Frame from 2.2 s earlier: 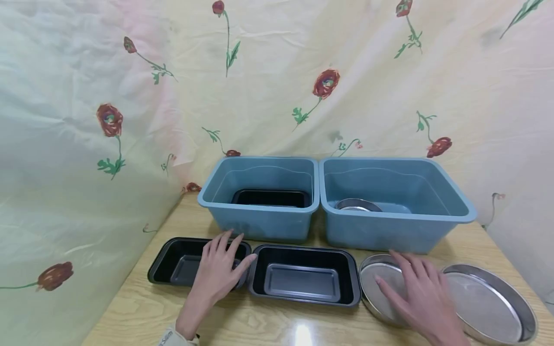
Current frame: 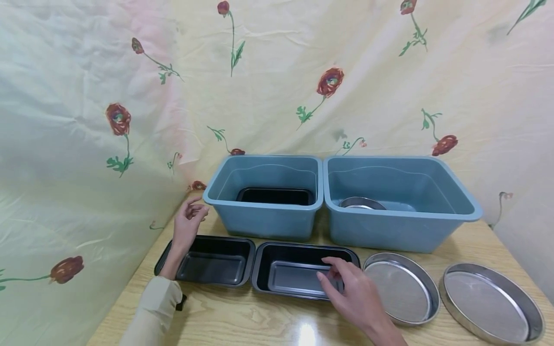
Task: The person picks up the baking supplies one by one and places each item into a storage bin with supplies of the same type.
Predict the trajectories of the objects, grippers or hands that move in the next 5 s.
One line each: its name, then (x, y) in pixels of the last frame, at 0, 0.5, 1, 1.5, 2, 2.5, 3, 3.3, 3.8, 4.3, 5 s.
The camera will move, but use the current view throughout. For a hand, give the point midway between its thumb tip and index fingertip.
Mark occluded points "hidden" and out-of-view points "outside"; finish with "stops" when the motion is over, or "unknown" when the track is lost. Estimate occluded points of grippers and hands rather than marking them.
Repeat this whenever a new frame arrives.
right hand: (329, 268) (324, 268) (320, 269) (311, 267) (302, 267) (294, 268) (287, 269) (283, 271) (273, 274) (267, 278) (260, 283)

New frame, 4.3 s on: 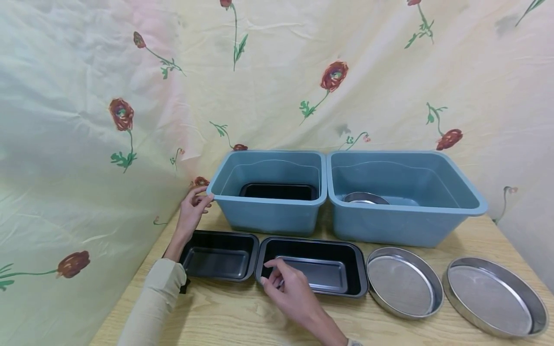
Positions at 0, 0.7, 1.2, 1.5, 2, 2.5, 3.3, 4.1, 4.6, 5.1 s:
right hand: (271, 273) (264, 278) (260, 283) (257, 284) (257, 283) (260, 276) (262, 270) (260, 269) (258, 266) (258, 265)

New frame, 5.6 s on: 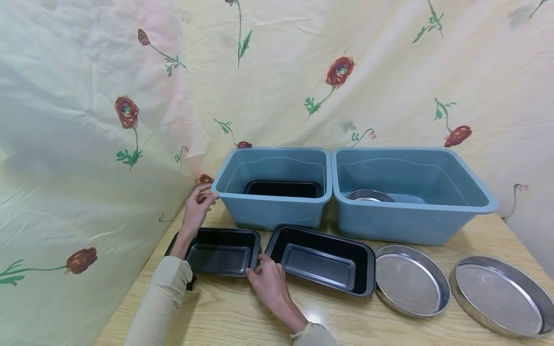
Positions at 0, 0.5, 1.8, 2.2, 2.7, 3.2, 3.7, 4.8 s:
black loaf pan: (213, 253) (212, 255) (226, 245) (226, 242) (227, 240) (229, 240) (233, 241) (240, 243)
right hand: (260, 265) (261, 262) (274, 254) (274, 252) (276, 250) (280, 250) (284, 252) (294, 253)

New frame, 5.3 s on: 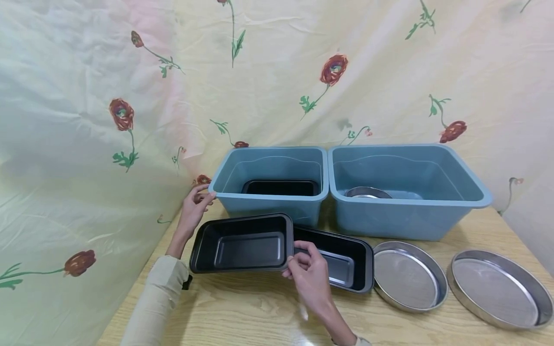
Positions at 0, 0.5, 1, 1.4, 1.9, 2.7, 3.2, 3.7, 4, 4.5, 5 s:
black loaf pan: (243, 243) (245, 242) (245, 241) (246, 240) (249, 239) (252, 233) (254, 226) (258, 218) (260, 213) (262, 208) (265, 202)
right hand: (299, 251) (304, 252) (306, 252) (307, 250) (311, 249) (319, 245) (323, 239) (327, 232) (329, 228) (330, 222) (330, 215)

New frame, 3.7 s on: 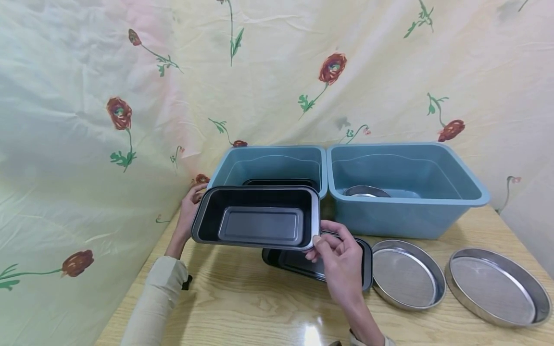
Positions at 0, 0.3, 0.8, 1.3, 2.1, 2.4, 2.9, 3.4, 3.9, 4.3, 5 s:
black loaf pan: (257, 217) (259, 212) (261, 207) (264, 201) (266, 192) (267, 188) (268, 183) (270, 178) (270, 174) (272, 171) (274, 172)
right hand: (326, 230) (328, 227) (329, 221) (329, 213) (329, 204) (328, 199) (328, 196) (328, 191) (328, 186) (328, 182) (325, 177)

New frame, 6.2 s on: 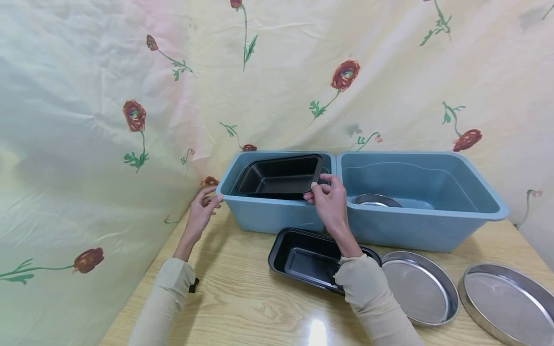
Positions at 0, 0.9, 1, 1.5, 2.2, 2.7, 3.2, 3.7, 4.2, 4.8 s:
black loaf pan: (280, 179) (283, 192) stops
right hand: (324, 178) (329, 186) (330, 189) (333, 203) (339, 218) (348, 227) (363, 234) (372, 241) (380, 250) (389, 260)

